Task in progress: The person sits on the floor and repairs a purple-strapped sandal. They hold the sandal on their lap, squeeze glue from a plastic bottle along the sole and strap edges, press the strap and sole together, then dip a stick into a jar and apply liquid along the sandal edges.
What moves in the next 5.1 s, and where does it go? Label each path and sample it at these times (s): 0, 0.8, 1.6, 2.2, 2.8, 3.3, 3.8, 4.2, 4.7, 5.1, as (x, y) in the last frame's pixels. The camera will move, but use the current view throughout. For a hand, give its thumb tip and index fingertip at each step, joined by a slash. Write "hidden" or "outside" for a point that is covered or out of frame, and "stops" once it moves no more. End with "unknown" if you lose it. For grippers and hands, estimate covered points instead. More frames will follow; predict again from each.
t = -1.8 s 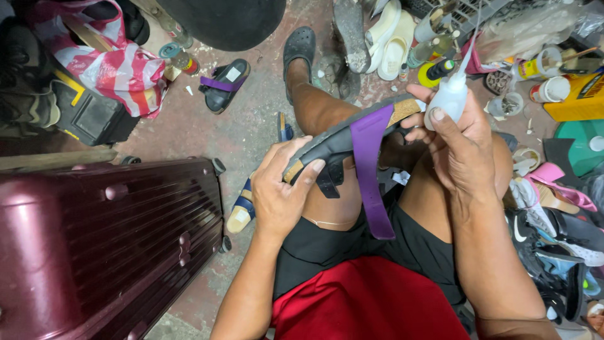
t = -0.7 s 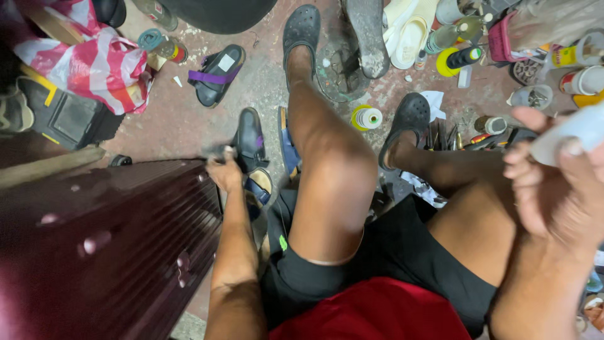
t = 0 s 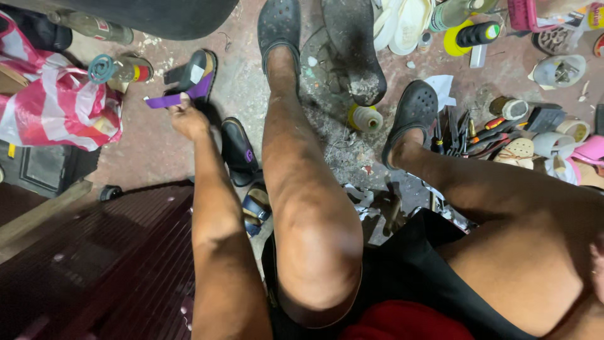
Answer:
black sandal with purple strap: (196, 83) (491, 211) (548, 249) (572, 240) (471, 196) (432, 200) (437, 203) (445, 210) (445, 216) (443, 216)
plastic glue bottle with long nozzle: (590, 167) (544, 170) (543, 185) (558, 183) outside (560, 228) (540, 236) (527, 230) (535, 240) (537, 244)
left hand: (175, 74)/(181, 87) (355, 197)/(363, 174) (461, 232)/(443, 208) (487, 260)/(459, 173) (427, 218)/(386, 122) (384, 215)/(370, 146) (388, 217)/(373, 148) (389, 220)/(380, 159) (392, 224)/(384, 166) (395, 225)/(386, 165)
right hand: outside/(599, 211) (498, 229)/(527, 112) (512, 241)/(517, 134) (516, 247)/(545, 129) outside (546, 234)/(580, 225) (532, 239)/(561, 224) (525, 239)/(548, 221) (531, 246)/(554, 233) (526, 247)/(555, 234)

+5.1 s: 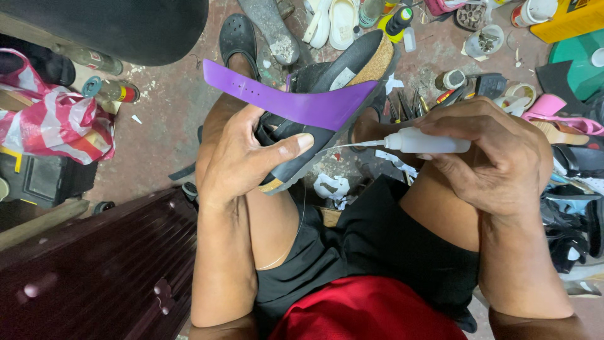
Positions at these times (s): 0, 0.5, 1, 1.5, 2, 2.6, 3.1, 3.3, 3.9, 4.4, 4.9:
black sandal with purple strap: (321, 110) (323, 109) (324, 112) (323, 112) (314, 48) outside outside outside outside outside (360, 16)
plastic glue bottle with long nozzle: (428, 142) (429, 142) (432, 139) (441, 135) (497, 79) (428, 35) (423, 57) (419, 55) (418, 63) (392, 60) (423, 45)
left hand: (306, 143)/(300, 105) (308, 144)/(302, 107) (308, 147)/(305, 110) (307, 148)/(301, 108) (307, 108)/(281, 40) (330, 47)/(323, 19) (351, 68)/(335, 21) (348, 69)/(331, 28) (353, 71)/(323, 30) (321, 51)/(301, 18) (348, 80)/(315, 22)
right hand: (423, 149)/(434, 126) (419, 149)/(434, 129) (426, 142)/(443, 124) (437, 142)/(454, 123) (499, 91)/(497, 58) (401, 52)/(409, 2) (399, 72)/(405, 22) (392, 75)/(405, 27) (392, 64)/(404, 37) (363, 90)/(379, 26) (402, 57)/(407, 24)

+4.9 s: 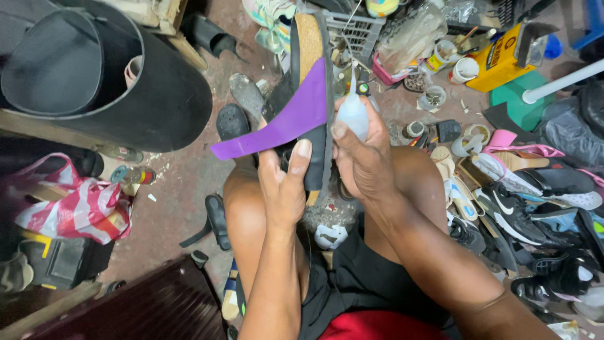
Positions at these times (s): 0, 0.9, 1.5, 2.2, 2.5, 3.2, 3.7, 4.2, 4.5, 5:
black sandal with purple strap: (307, 108) (315, 116) (310, 114) (298, 111) (296, 110) (293, 110) (299, 112) (294, 114) (291, 114) (277, 107)
plastic glue bottle with long nozzle: (351, 118) (352, 127) (349, 127) (340, 133) (338, 133) (335, 137) (341, 139) (337, 142) (336, 143) (330, 148)
left hand: (305, 146)/(281, 113) (319, 164)/(287, 110) (312, 155)/(287, 114) (297, 145)/(292, 125) (294, 144)/(289, 123) (291, 142)/(283, 122) (303, 151)/(273, 118) (297, 153)/(276, 124) (294, 152)/(282, 130) (279, 138)/(274, 118)
right hand: (337, 127)/(340, 107) (336, 143)/(333, 104) (334, 135)/(334, 107) (324, 159)/(326, 113) (324, 159)/(324, 115) (319, 168)/(320, 115) (321, 171)/(327, 116) (318, 173)/(322, 118) (319, 172)/(320, 119) (310, 183)/(313, 120)

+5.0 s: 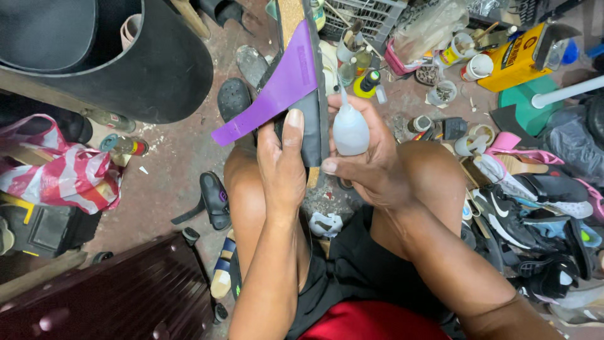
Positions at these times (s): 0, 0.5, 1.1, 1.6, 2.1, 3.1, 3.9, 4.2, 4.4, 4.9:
black sandal with purple strap: (296, 80) (323, 90) (356, 116) (309, 141) (287, 181) (285, 198) (264, 123) (261, 132) (264, 133) (260, 144)
plastic glue bottle with long nozzle: (350, 130) (385, 101) (409, 100) (391, 111) (357, 142) (355, 149) (353, 149) (344, 151) (343, 156) (341, 158)
left hand: (296, 115)/(291, 93) (317, 129)/(310, 106) (349, 155)/(338, 118) (296, 188)/(274, 155) (263, 236)/(216, 202) (245, 219)/(239, 188) (293, 166)/(277, 132) (286, 175)/(272, 139) (288, 179)/(276, 143) (286, 184)/(274, 146)
right hand: (326, 166)/(334, 98) (369, 114)/(367, 88) (396, 112)/(396, 86) (383, 126)/(371, 98) (346, 161)/(341, 139) (345, 167)/(341, 142) (327, 163)/(343, 131) (314, 166)/(326, 137) (315, 171)/(324, 144) (314, 174)/(319, 146)

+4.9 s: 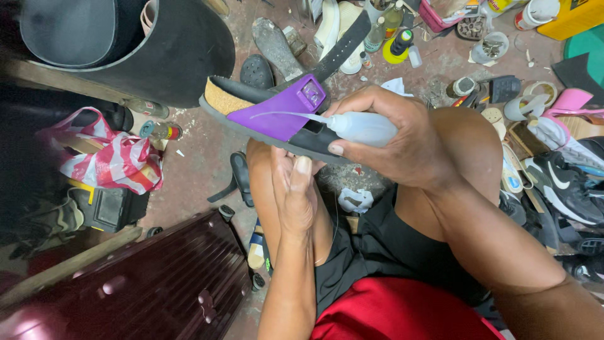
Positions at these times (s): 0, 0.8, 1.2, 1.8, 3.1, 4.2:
black sandal with purple strap: (278, 119) (278, 130) (273, 137) (286, 140) (272, 145) (261, 151)
plastic glue bottle with long nozzle: (362, 128) (365, 125) (368, 128) (372, 131) (361, 137) (359, 140)
left hand: (306, 159)/(294, 120) (307, 165)/(286, 123) (311, 170)/(280, 123) (280, 168)/(290, 131) (326, 178)/(291, 136) (322, 184)/(291, 148)
right hand: (334, 147)/(337, 117) (337, 147)/(338, 115) (339, 146)/(343, 117) (344, 151)/(346, 119) (338, 157)/(335, 125) (334, 163)/(331, 129)

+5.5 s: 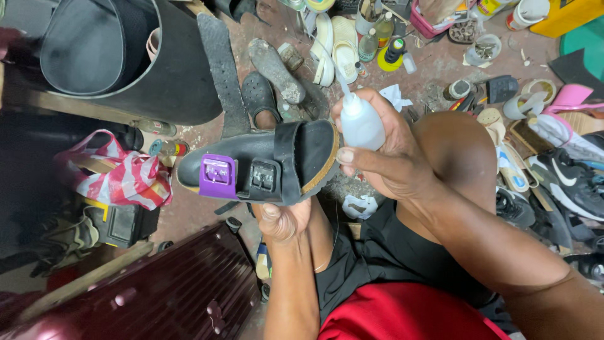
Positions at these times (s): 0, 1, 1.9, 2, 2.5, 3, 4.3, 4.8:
black sandal with purple strap: (257, 165) (270, 168) (272, 148) (269, 147) (268, 155) (277, 138) stops
plastic glue bottle with long nozzle: (361, 124) (343, 140) (351, 126) (352, 122) (357, 130) (341, 154) (334, 150) (330, 160)
left hand: (270, 206)/(263, 155) (242, 196)/(257, 134) (256, 175)/(277, 134) (270, 178)/(281, 135) (289, 196)/(271, 140) (269, 172)/(285, 134) (280, 199)/(290, 142) (276, 194)/(277, 151)
right hand: (344, 154)/(341, 107) (338, 162)/(324, 128) (337, 144)/(336, 113) (340, 142)/(338, 114) (345, 154)/(344, 123) (321, 173)/(326, 147) (317, 174)/(318, 144) (315, 183)/(314, 151)

